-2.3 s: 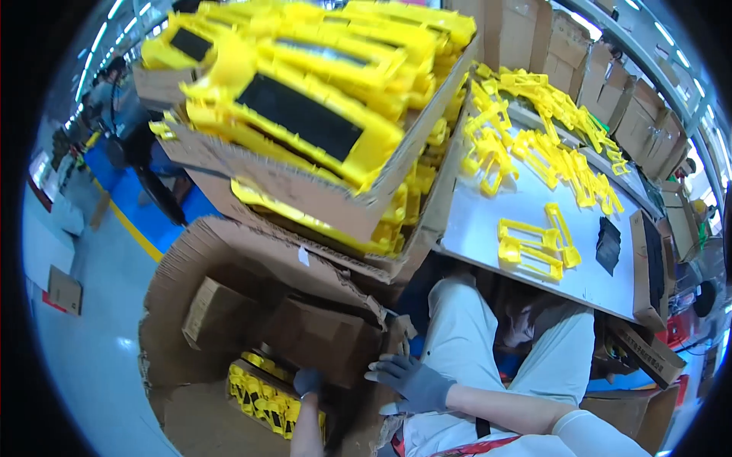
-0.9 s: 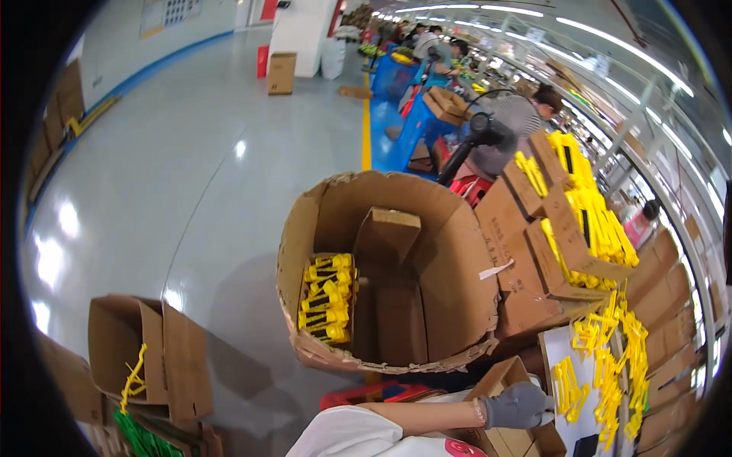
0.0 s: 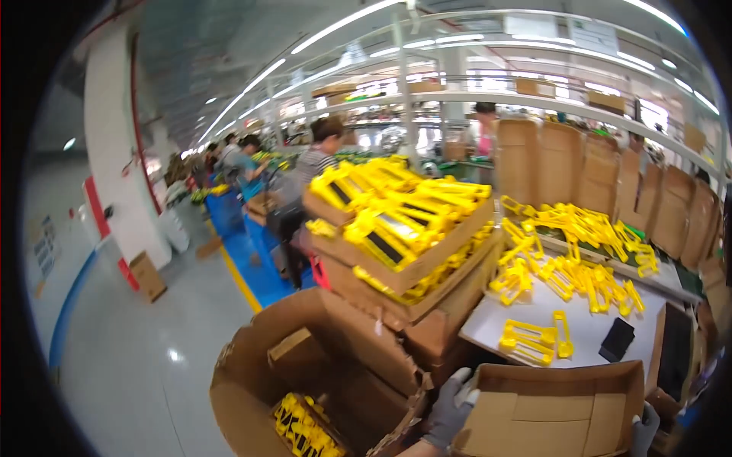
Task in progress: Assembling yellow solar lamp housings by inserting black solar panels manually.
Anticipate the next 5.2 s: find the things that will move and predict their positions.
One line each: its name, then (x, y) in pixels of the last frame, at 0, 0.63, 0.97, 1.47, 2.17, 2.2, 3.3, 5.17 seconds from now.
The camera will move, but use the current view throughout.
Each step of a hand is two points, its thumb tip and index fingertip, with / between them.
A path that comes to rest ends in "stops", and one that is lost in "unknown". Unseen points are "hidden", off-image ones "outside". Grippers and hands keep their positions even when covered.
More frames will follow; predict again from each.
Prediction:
shallow cardboard tray: (554, 411) (569, 377) (564, 378) (533, 415) (631, 347) (646, 322) (597, 260) (639, 284)
pile of yellow lamp housings: (578, 226) (578, 226) (578, 226) (578, 226) (578, 226) (578, 226) (548, 236) (569, 276)
left hand: (478, 392)/(468, 371) (509, 346)/(496, 330) (500, 344)/(496, 321) (455, 380)/(459, 363) (497, 279)/(494, 263) (495, 277)/(492, 259) (511, 277)/(510, 257) (499, 249)/(497, 242)
right hand: (640, 415)/(646, 402) (650, 393)/(654, 387) (638, 405)/(644, 395) (589, 449)/(598, 437) (684, 382)/(694, 373) (694, 347)/(708, 335) (631, 265)/(629, 236) unknown

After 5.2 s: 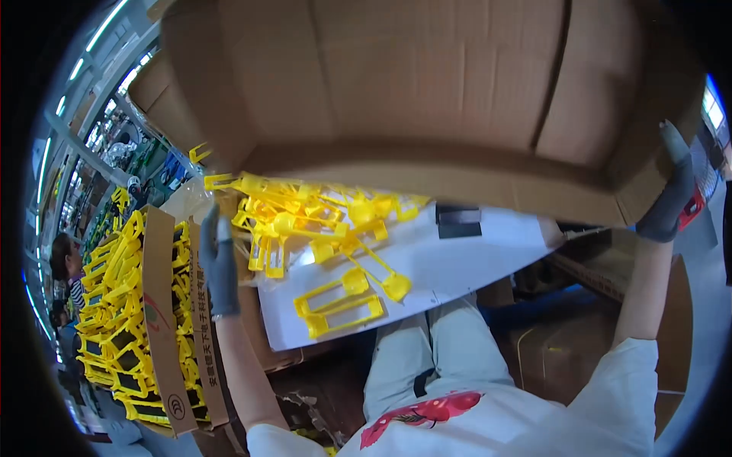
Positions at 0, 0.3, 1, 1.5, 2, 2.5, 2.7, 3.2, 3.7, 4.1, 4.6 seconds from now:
shallow cardboard tray: (435, 103) (414, 375) (416, 361) (412, 366) stops
yellow lamp housing: hidden hidden hidden hidden (320, 269) (422, 329) (429, 334) (435, 338) (443, 352) (433, 351) (477, 340)
black solar panel: (460, 231) (460, 231) (453, 229) (456, 231) (462, 256) (434, 331) (441, 335) (444, 336) (448, 352) (438, 350) (478, 343)
left hand: (208, 245)/(203, 231) (243, 377)/(259, 363) (303, 353)/(303, 350) (339, 220)/(316, 212) (318, 267)/(316, 254) (395, 343)/(401, 332) (401, 346)/(407, 334) (414, 349)/(419, 339) (424, 357)/(424, 348) (410, 355)/(411, 347) (464, 323)/(446, 315)
right hand: (662, 142)/(647, 118) (537, 324)/(518, 302) (466, 231)/(465, 223) (465, 236)/(474, 223) (474, 254)/(476, 256) (454, 323)/(451, 321) (456, 329)/(458, 326) (460, 329)/(463, 326) (466, 347)/(470, 334) (495, 324)/(503, 307) (499, 306)/(501, 298)

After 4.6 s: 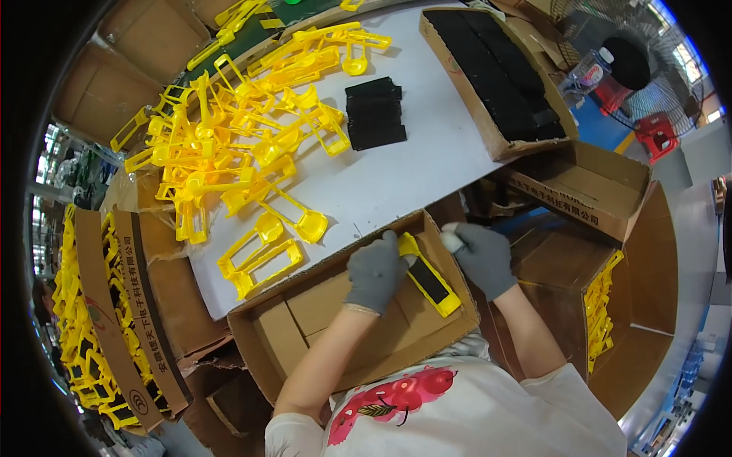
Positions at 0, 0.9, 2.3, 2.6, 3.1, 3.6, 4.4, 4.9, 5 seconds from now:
yellow lamp housing: hidden hidden (276, 173) (303, 250) (354, 280) (364, 291) (386, 288) stops
black solar panel: hidden hidden (406, 196) (427, 191) (368, 280) (371, 293) (390, 290) stops
stack of black solar panels: (375, 113) (393, 151) (395, 142) stops
left hand: (410, 257)/(389, 250) (320, 171)/(321, 140) (267, 191)/(258, 181) (289, 273)/(293, 258) (339, 295)/(345, 280) (352, 302)/(355, 288) (372, 281)/(361, 279) (259, 178)/(253, 159) (258, 179)/(251, 165)
right hand: (446, 235)/(449, 226) (368, 144)/(363, 114) (417, 192)/(410, 184) (434, 180)/(436, 151) (399, 269)/(394, 257) (404, 271)/(420, 227) (413, 188)/(413, 174) (397, 190)/(395, 169) (399, 184)/(399, 163)

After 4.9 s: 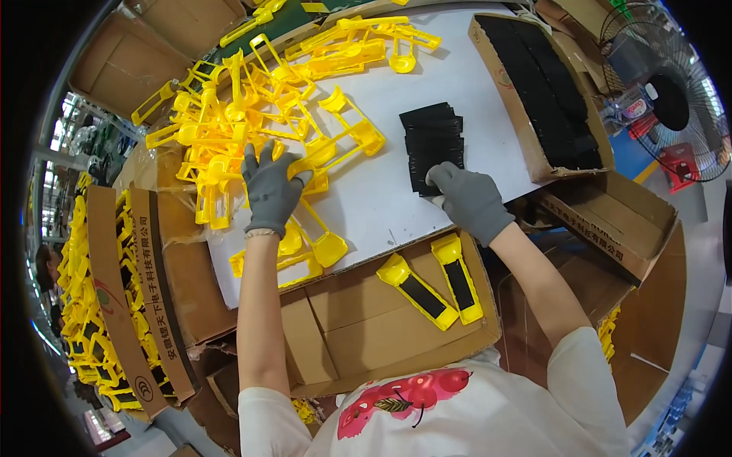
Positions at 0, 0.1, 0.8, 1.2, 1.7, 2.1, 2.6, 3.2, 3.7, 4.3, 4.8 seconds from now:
yellow lamp housing: (341, 147) (340, 154) (398, 274) (400, 274) (408, 282) (404, 310) (374, 321) (397, 307) stops
black solar panel: (436, 190) (437, 192) (418, 273) (420, 276) (418, 284) (409, 312) (379, 320) (402, 311) stops
yellow lamp housing: hidden hidden (246, 171) (246, 171) (246, 171) (246, 171) (246, 171) (246, 171) (249, 166) (262, 166) (381, 262)
black solar panel: hidden hidden hidden hidden hidden hidden (448, 191) (446, 187) (450, 186) (456, 194) (406, 266)
left hand: (292, 170)/(287, 149) (291, 171)/(284, 155) (368, 291)/(376, 270) (372, 290)/(380, 273) (383, 297)/(389, 281) (381, 320)/(384, 306) (355, 323)/(359, 315) (310, 247)/(300, 253) (252, 162)/(257, 184) (227, 201)/(231, 178) (343, 282)/(347, 260)
right hand: (434, 199)/(435, 178) (439, 195)/(441, 174) (435, 273)/(440, 258) (437, 276)/(442, 263) (431, 282)/(444, 268) (432, 304)/(453, 266) (444, 262)/(449, 239) (461, 192)/(468, 178) (462, 194)/(470, 187) (466, 202)/(471, 195) (429, 266)/(428, 259)

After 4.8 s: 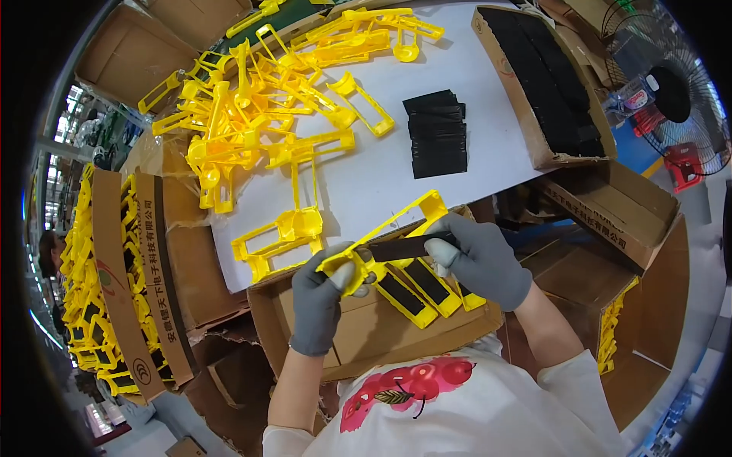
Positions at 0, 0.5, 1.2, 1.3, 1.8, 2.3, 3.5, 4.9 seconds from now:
yellow lamp housing: (382, 240) (399, 259) (403, 290) (400, 295) (348, 311) (381, 307) stops
black solar panel: (407, 247) (411, 262) (409, 291) (405, 297) (354, 311) (380, 305) stops
yellow lamp housing: (310, 147) (310, 147) (310, 147) (310, 147) (310, 147) (310, 147) (397, 256) (383, 247)
black solar panel: hidden hidden hidden hidden (439, 171) (442, 174) (411, 257) (411, 271)
left hand: (344, 263)/(348, 242) (368, 276)/(373, 256) (379, 295)/(382, 282) (377, 302)/(380, 289) (328, 306)/(324, 300) (273, 184)/(268, 171) (367, 276)/(374, 256) (374, 277)/(363, 253)
right hand: (430, 247)/(430, 241) (437, 256)/(439, 243) (431, 278)/(441, 255) (427, 292)/(436, 280) (459, 180)/(459, 164) (462, 180)/(471, 165) (431, 251)/(440, 237) (456, 266)/(435, 257)

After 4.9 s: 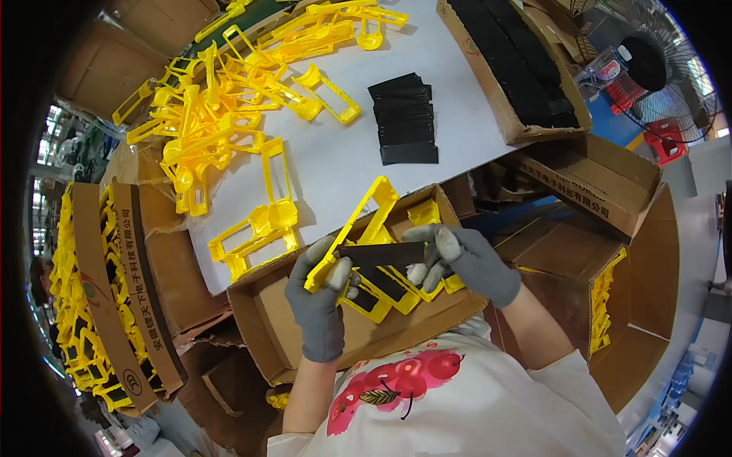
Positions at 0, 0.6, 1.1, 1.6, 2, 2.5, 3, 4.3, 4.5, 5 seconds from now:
yellow lamp housing: (352, 232) (367, 236) (378, 246) (375, 259) (367, 302) (324, 301) stops
black solar panel: (383, 254) (410, 230) (392, 251) (383, 262) (372, 305) (332, 307) (338, 306) stops
yellow lamp housing: (278, 183) (278, 183) (278, 183) (278, 183) (278, 183) (278, 183) (279, 175) (364, 248) (365, 256) (350, 303)
black solar panel: (409, 154) (409, 154) (409, 154) (409, 154) (409, 154) (409, 154) (405, 153) (377, 253) (374, 258) (356, 307)
left hand: (346, 264)/(333, 241) (345, 268)/(349, 248) (352, 267)/(358, 250) (355, 280)/(357, 265) (347, 314)/(350, 301) (311, 297)/(291, 287) (278, 210)/(264, 200) (346, 269)/(350, 257) (348, 282)/(349, 264) (330, 322)/(331, 308)
right hand: (429, 244)/(408, 238) (435, 233)/(425, 225) (423, 244)/(420, 234) (414, 246)/(431, 208) (396, 298)/(404, 286) (431, 160)/(437, 141) (436, 163)/(442, 154) (398, 250)/(406, 232) (403, 246)/(427, 198) (381, 298)/(390, 278)

